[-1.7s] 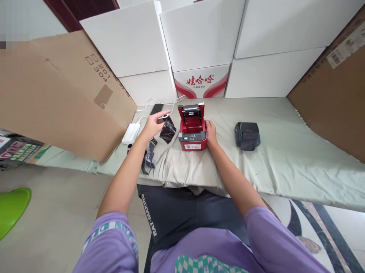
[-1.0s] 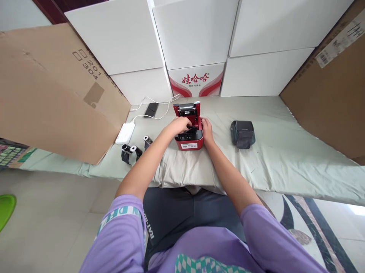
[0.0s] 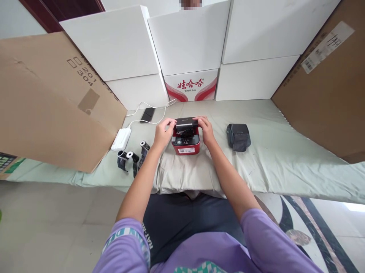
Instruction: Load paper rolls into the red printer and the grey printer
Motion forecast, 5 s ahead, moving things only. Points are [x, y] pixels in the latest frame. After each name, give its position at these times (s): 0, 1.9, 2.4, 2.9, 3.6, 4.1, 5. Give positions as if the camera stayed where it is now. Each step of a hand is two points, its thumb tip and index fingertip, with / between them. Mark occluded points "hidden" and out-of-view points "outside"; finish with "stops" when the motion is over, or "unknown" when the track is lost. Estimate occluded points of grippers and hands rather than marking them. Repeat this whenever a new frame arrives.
red printer: [186, 138] [227, 104] stops
grey printer: [238, 136] [234, 136] [185, 143] [184, 142] [184, 144] [183, 142] [179, 143]
left hand: [174, 121]/[178, 122] [231, 141]/[227, 131] [182, 145]/[181, 135] [181, 143]/[179, 137] stops

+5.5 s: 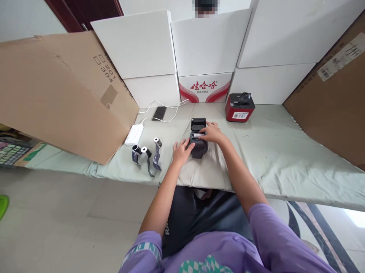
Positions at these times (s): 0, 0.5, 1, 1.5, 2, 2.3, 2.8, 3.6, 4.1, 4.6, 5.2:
thin black paper roll: [136, 150] [136, 150] [136, 150] [136, 150] [136, 150] [136, 150] [136, 151] [199, 134] [199, 138] hidden hidden
white paper roll with dark tail: [198, 135] [200, 135] [200, 135] [205, 112] [167, 118] [166, 128] stops
right hand: [199, 138]/[198, 133] [200, 138]/[198, 133] [200, 136]/[200, 134] [202, 116]/[204, 111] [167, 123]/[163, 118] [166, 133]/[164, 130] [140, 151]/[137, 148] [199, 133]/[197, 130] [203, 126]/[204, 117] [203, 135]/[199, 130] [203, 138]/[200, 130]

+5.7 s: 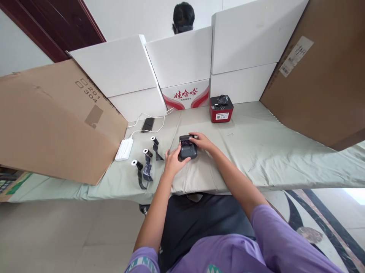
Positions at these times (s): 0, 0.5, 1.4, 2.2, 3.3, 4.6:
red printer: [221, 109] [221, 109] [222, 110] [186, 136] stops
grey printer: [188, 148] [228, 140] [233, 140] stops
left hand: [188, 157]/[182, 143] [227, 153]/[220, 135] [216, 108]/[217, 109] [175, 138]/[179, 140] [177, 138]/[179, 132] unknown
right hand: [188, 138]/[186, 134] [227, 129]/[223, 128] [221, 118]/[226, 106] [191, 147]/[194, 130] stops

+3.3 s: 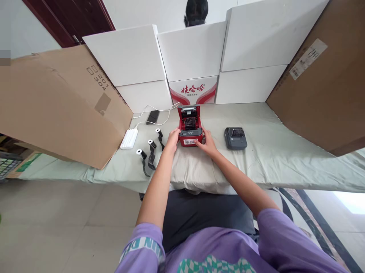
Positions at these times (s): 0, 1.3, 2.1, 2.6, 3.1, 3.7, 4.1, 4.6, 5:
black paper roll with wide tail: [190, 123] hidden [126, 133] [131, 151] stops
dark printed paper roll: [152, 144] [152, 144] [152, 144] [152, 144] [151, 144] [172, 109] [190, 124] [188, 129] [189, 130]

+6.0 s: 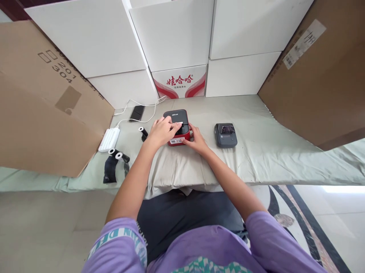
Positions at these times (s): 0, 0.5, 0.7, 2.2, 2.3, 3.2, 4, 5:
red printer: [177, 127] [177, 128] [176, 128] [215, 102] stops
grey printer: [225, 135] [225, 135] [225, 135] [222, 136] [213, 136] [183, 142] stops
left hand: [180, 123]/[177, 131] [175, 121]/[174, 126] [160, 122]/[167, 122] [215, 153]/[215, 132] [208, 152]/[206, 130] [184, 157]/[176, 136] stops
right hand: [181, 140]/[187, 122] [181, 140]/[187, 123] [182, 140]/[187, 122] [236, 129]/[229, 125] unknown

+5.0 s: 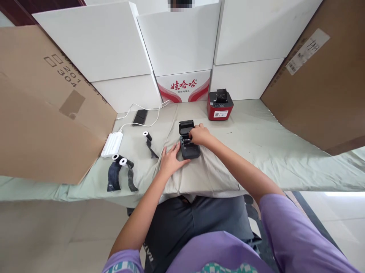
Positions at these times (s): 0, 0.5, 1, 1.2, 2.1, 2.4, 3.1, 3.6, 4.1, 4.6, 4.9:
grey printer: [189, 145] [189, 145] [189, 145] [189, 145] [189, 145] [189, 145] [189, 145] [189, 146] [189, 146] [233, 134] [250, 135]
thin black paper roll: [188, 138] [165, 117] [134, 151] stops
white paper roll with dark tail: [148, 136] [148, 136] [148, 136] [155, 134] [194, 126] [188, 137] [189, 140] hidden hidden hidden hidden
left hand: [189, 160]/[181, 141] [190, 160]/[182, 142] [184, 157]/[181, 142] [183, 156]/[181, 142] [188, 160]/[181, 142] [186, 160]/[180, 142] [185, 160]/[180, 142] [184, 159]/[181, 142] [185, 159]/[181, 142] [232, 148]/[223, 129] [252, 149]/[239, 131]
right hand: [190, 142]/[189, 139] [166, 121]/[164, 115] [132, 150]/[131, 151] [129, 142]/[131, 139] [195, 130]/[198, 126] [191, 139]/[188, 135] [191, 127]/[189, 122] [195, 141]/[191, 136] [192, 142]/[190, 133] [237, 124]/[234, 119] [255, 126]/[251, 122]

